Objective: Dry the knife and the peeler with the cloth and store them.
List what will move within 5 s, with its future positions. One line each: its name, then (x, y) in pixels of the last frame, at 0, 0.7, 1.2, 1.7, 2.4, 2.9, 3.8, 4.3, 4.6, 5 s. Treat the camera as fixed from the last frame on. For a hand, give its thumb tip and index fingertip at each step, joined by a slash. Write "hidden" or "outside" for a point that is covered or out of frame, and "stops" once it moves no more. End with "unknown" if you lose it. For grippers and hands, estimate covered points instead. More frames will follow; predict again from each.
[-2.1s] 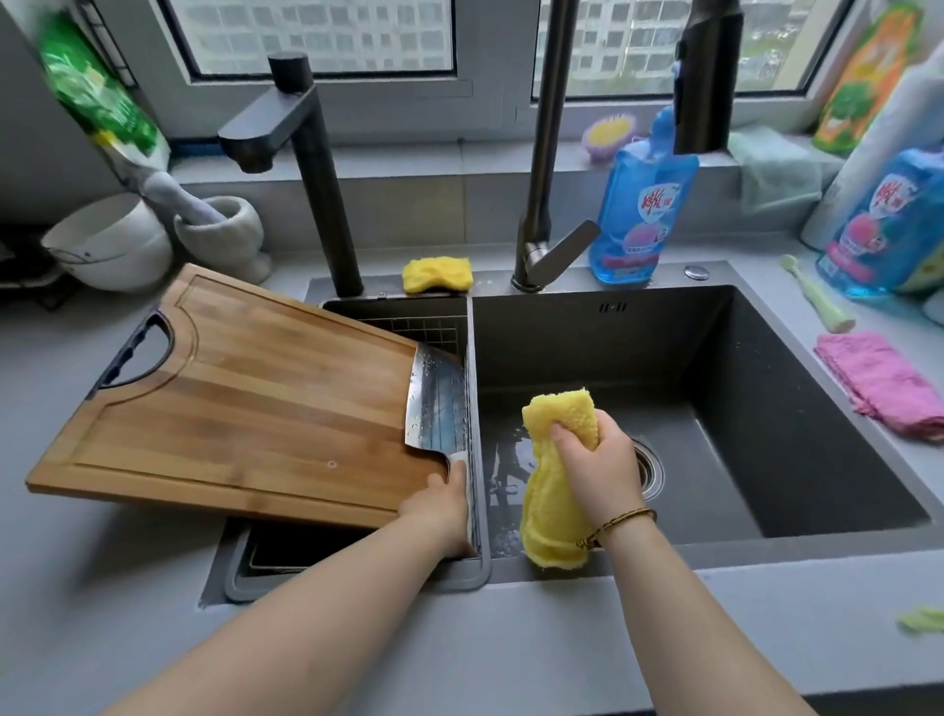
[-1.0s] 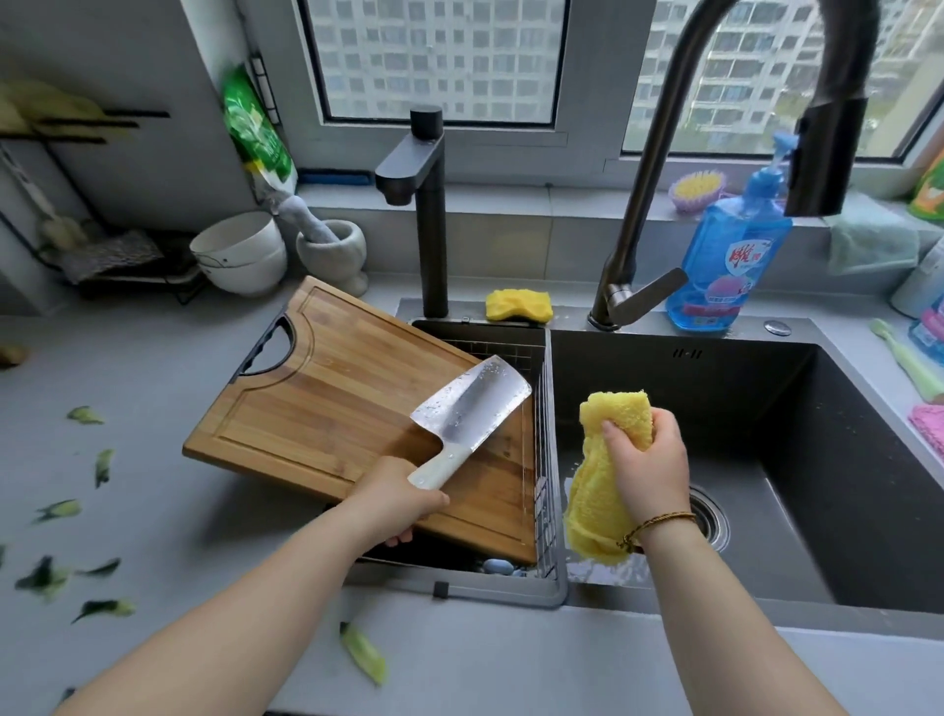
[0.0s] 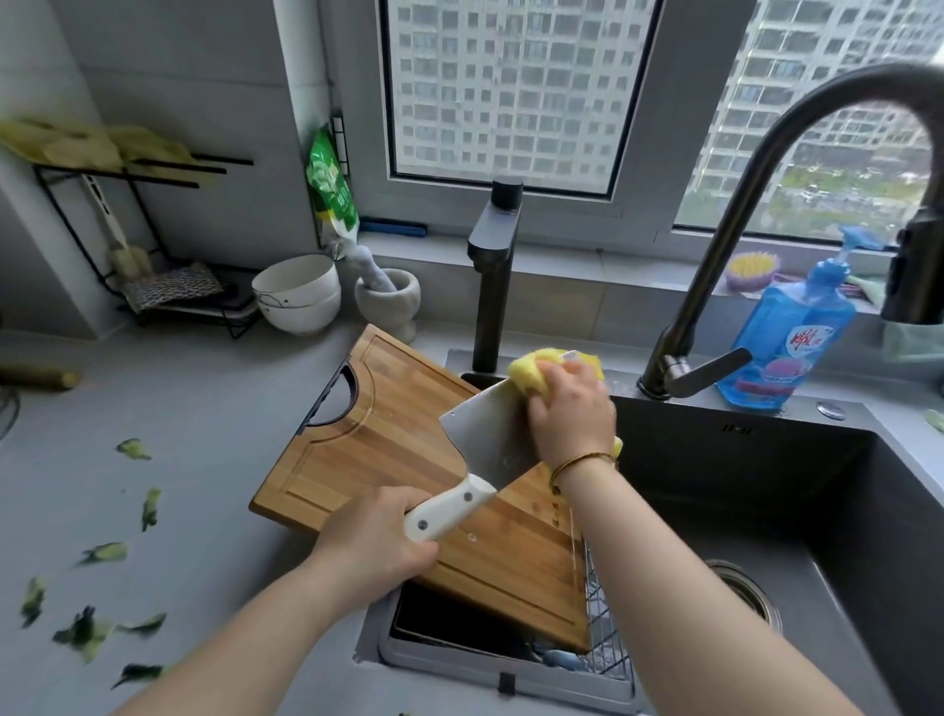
white-handled cleaver: (493, 440) (522, 395) (500, 408) (504, 425) (489, 435) (500, 438) (483, 420) (466, 442) (416, 499) (382, 487)
yellow cloth: (543, 372) (466, 419) (591, 443) (519, 469) (521, 411) (563, 393) (523, 448) (511, 429) (451, 497) (399, 457)
left hand: (434, 537)/(438, 535) (444, 532)/(442, 527) (451, 531)/(445, 495) (454, 511)/(469, 506) (427, 488)/(444, 518) (433, 506)/(448, 540) (405, 471)/(440, 522) (441, 506)/(425, 519) (408, 516)/(377, 518) (368, 521)/(363, 496)
right hand: (536, 380)/(536, 349) (460, 458)/(455, 431) (616, 387)/(616, 379) (520, 413)/(511, 398) (525, 407)/(515, 364) (565, 331)/(561, 302) (529, 398)/(518, 352) (502, 396)/(491, 353) (448, 524)/(404, 426) (408, 521)/(403, 466)

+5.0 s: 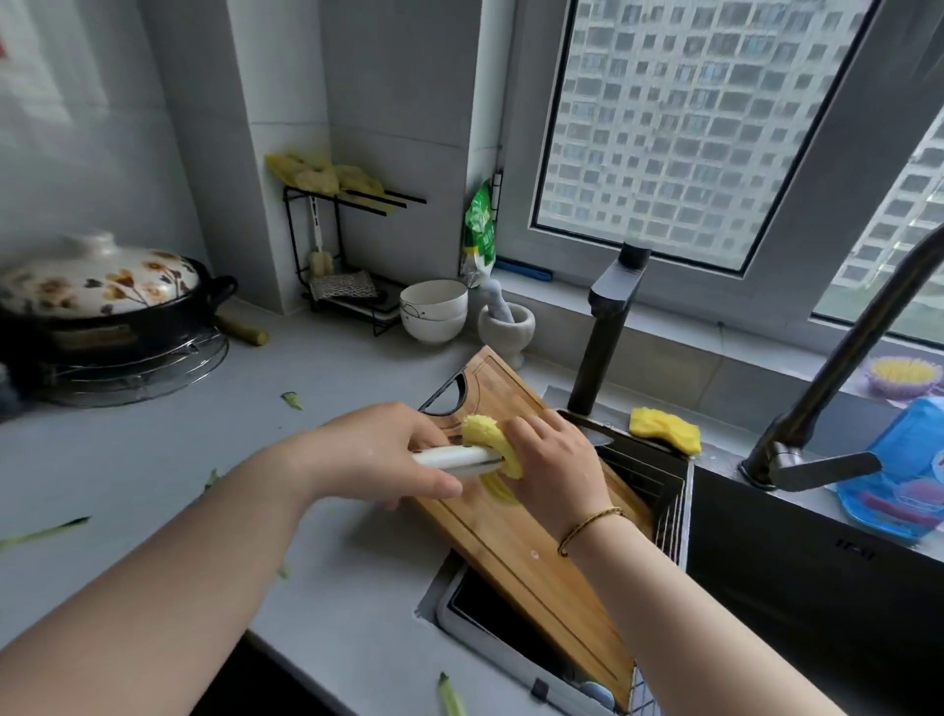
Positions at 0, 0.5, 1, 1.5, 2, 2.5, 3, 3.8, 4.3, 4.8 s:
white-handled cleaver: (479, 461) outside hidden hidden outside outside outside outside outside hidden
yellow cloth: (491, 450) (185, 418) outside outside outside outside outside outside outside (431, 541)
left hand: (464, 482)/(463, 464) (144, 362)/(86, 349) outside unknown
right hand: (486, 507)/(494, 458) (163, 422)/(191, 411) outside outside outside outside outside outside outside (448, 464)/(441, 471)

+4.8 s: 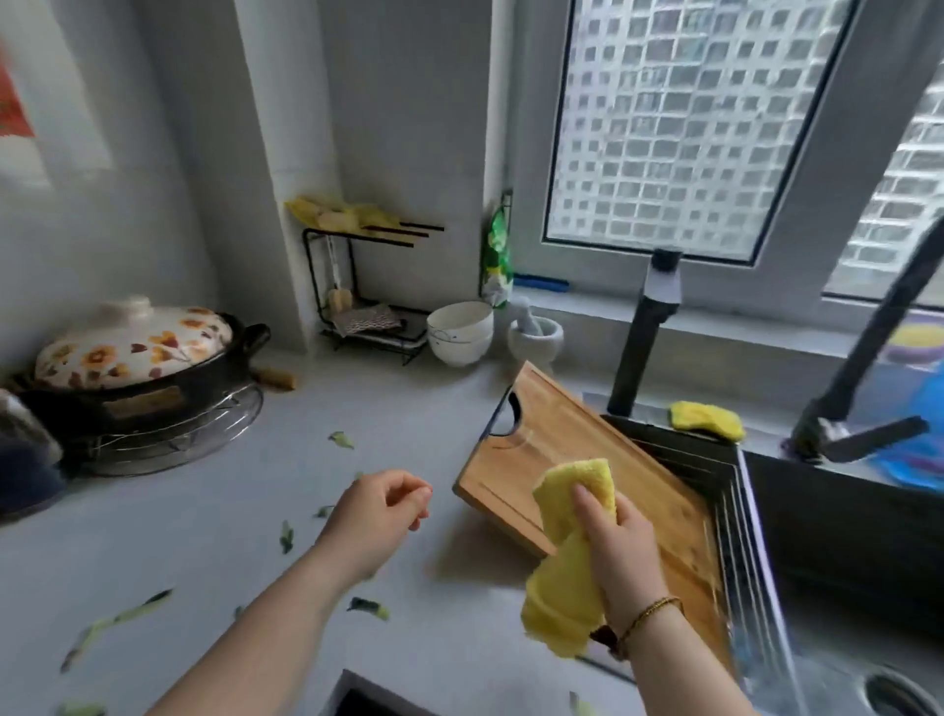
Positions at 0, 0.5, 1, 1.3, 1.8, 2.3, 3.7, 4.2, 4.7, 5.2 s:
yellow cloth: (566, 558) (762, 582) (790, 594) (814, 611) (819, 608) (646, 462) (671, 429) (629, 426) (655, 438) (647, 450)
wooden cutting board: (597, 495) (565, 506) (583, 492) stops
light blue peeler: hidden (724, 686) (724, 686) (724, 686) (698, 647) (624, 489) (614, 430) (610, 432) (598, 419) (576, 411)
left hand: (421, 488)/(431, 500) (500, 471)/(477, 468) (679, 612)/(690, 585) (755, 704)/(764, 666) (695, 619)/(694, 617) (632, 489)/(639, 469) (617, 444)/(626, 425) (613, 429)/(631, 425) (580, 417)/(589, 406) (558, 394)/(571, 384)
right hand: (563, 481)/(562, 489) (755, 516)/(758, 524) (788, 534)/(793, 541) (820, 550)/(822, 559) (822, 545)/(821, 550) (645, 472)/(645, 447) (659, 427)/(661, 403) (646, 442)/(626, 411) (666, 435)/(651, 397) (648, 413)/(637, 384)

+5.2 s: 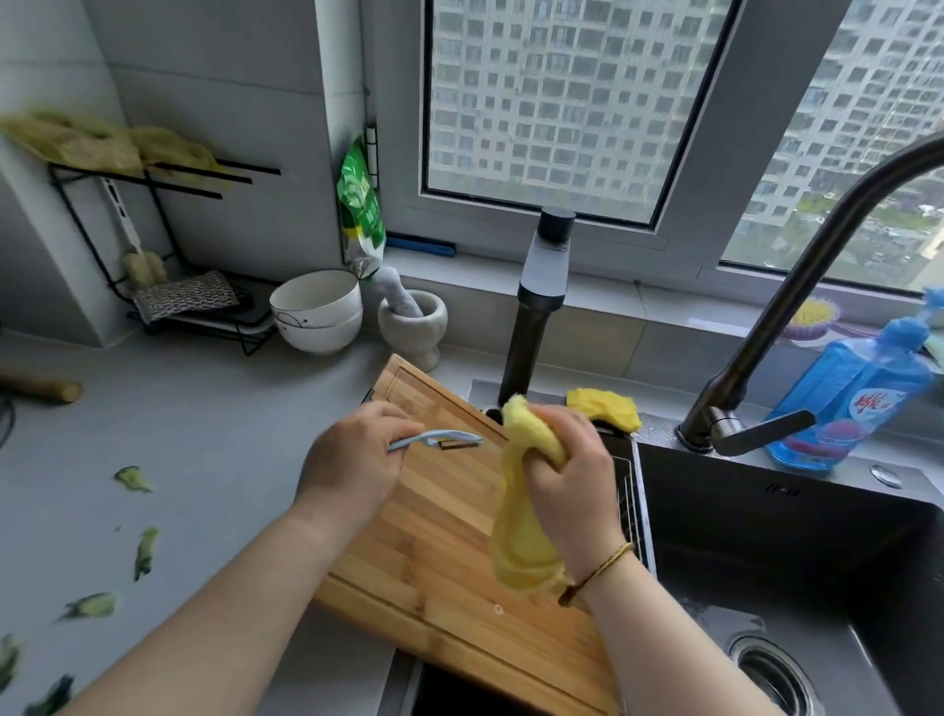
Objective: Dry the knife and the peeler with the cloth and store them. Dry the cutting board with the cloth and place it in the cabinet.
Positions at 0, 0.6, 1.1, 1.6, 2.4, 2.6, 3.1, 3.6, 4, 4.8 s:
yellow cloth: (519, 495) (375, 441) (312, 330) (286, 312) (295, 315) (288, 315) (322, 323) (466, 476) (612, 631) (695, 608)
wooden cutting board: (450, 543) (450, 543) (450, 543) (450, 543) (450, 543) (450, 543) (450, 543) (433, 524) (449, 538) (415, 543)
light blue peeler: (435, 438) (309, 328) (273, 252) (235, 239) (210, 221) (194, 228) (165, 229) stops
left hand: (406, 422)/(426, 405) (298, 320)/(297, 300) (263, 246)/(267, 243) (224, 236)/(225, 239) (200, 219)/(200, 222) (181, 222)/(184, 229) (146, 229)/(121, 226) (327, 446)/(315, 435) (344, 517)/(355, 525) (242, 537)/(262, 568)
right hand: (523, 443)/(510, 403) (319, 368)/(336, 380) (264, 275)/(275, 281) (239, 262)/(258, 269) (284, 271)/(286, 277) (282, 274)/(281, 281) (308, 274)/(308, 278) (437, 409)/(439, 407) (593, 550)/(593, 553) (669, 512)/(674, 522)

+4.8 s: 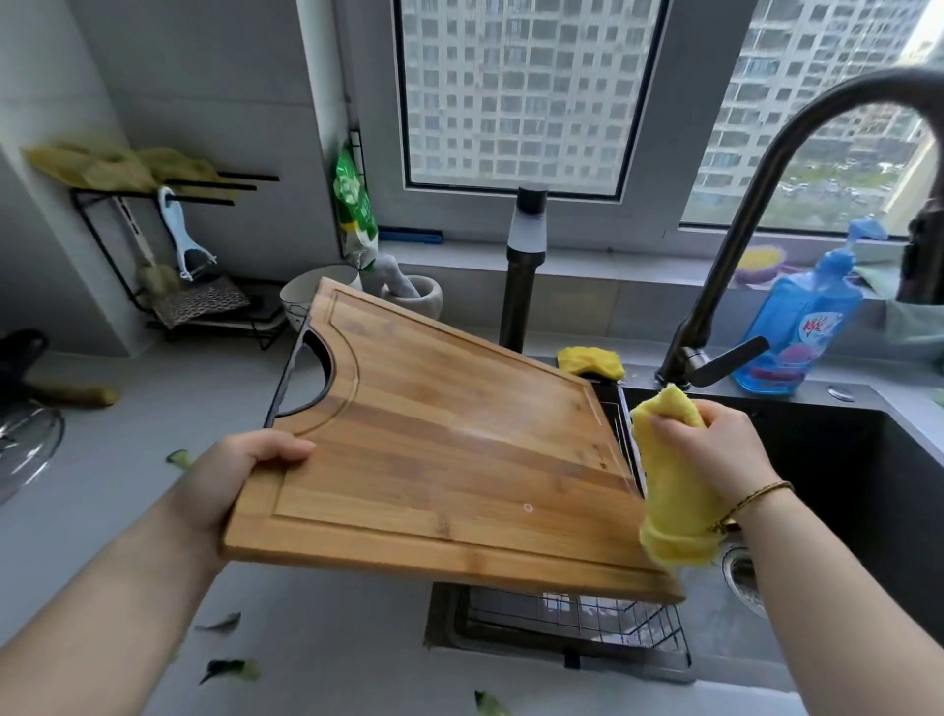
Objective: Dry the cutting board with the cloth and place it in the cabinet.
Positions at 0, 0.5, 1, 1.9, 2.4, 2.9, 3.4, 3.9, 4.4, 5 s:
yellow cloth: (671, 480) (701, 517) (567, 475) (598, 456) (472, 412) (460, 407) (704, 450) (753, 508) (689, 517) (695, 509)
wooden cutting board: (450, 443) (544, 498) (558, 497) (561, 490) (572, 491) (582, 493) (575, 495) (573, 491) (567, 496) (569, 497)
left hand: (316, 450)/(336, 470) (437, 513)/(455, 527) (446, 462)/(470, 488) (447, 467)/(461, 469) (451, 451)/(464, 453) (446, 450)/(459, 477) (453, 443)/(469, 460) (459, 443)/(470, 470) (460, 460)/(468, 480) (463, 467)/(473, 485)
right hand: (645, 411)/(649, 419) (666, 449)/(682, 434) (565, 493)/(563, 451) (604, 459)/(590, 436) (487, 426)/(463, 400) (472, 421)/(449, 402) (703, 427)/(703, 415) (753, 487)/(754, 476) (699, 529)/(685, 502) (704, 482)/(700, 465)

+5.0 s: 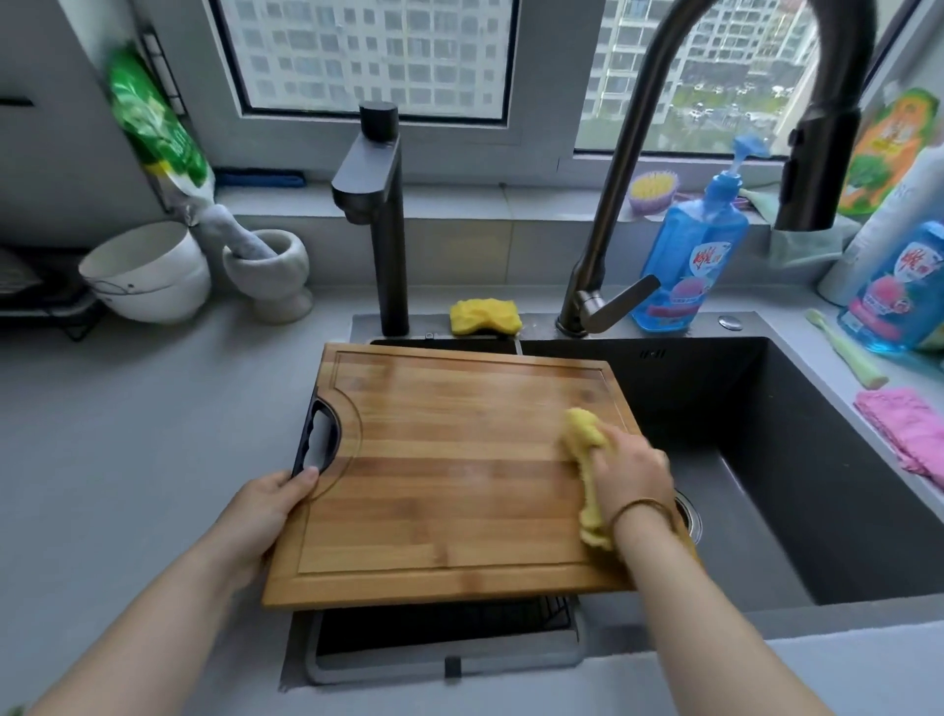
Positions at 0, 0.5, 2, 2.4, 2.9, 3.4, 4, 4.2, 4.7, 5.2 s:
yellow cloth: (588, 469) (655, 452) (647, 437) (638, 437) (503, 472) (616, 471) (566, 430) (415, 373) (528, 341) (549, 371)
wooden cutting board: (465, 469) (461, 460) (451, 506) (446, 485) (445, 473) (447, 481) (458, 467) (478, 461) (443, 462) (440, 470)
left hand: (323, 466)/(337, 484) (251, 410)/(299, 443) (265, 455)/(291, 470) (289, 437)/(318, 454) (301, 422)/(325, 423) (314, 440)/(332, 439) (333, 416)/(348, 415) (342, 409)/(357, 407) (319, 414)/(334, 414) (310, 422)/(327, 422)
right hand: (596, 441)/(593, 421) (666, 413)/(667, 409) (649, 442)/(638, 427) (646, 434)/(643, 417) (502, 438)/(508, 405) (615, 472)/(624, 452) (569, 400)/(571, 388) (425, 383)/(425, 355) (536, 345)/(534, 335) (554, 360)/(549, 348)

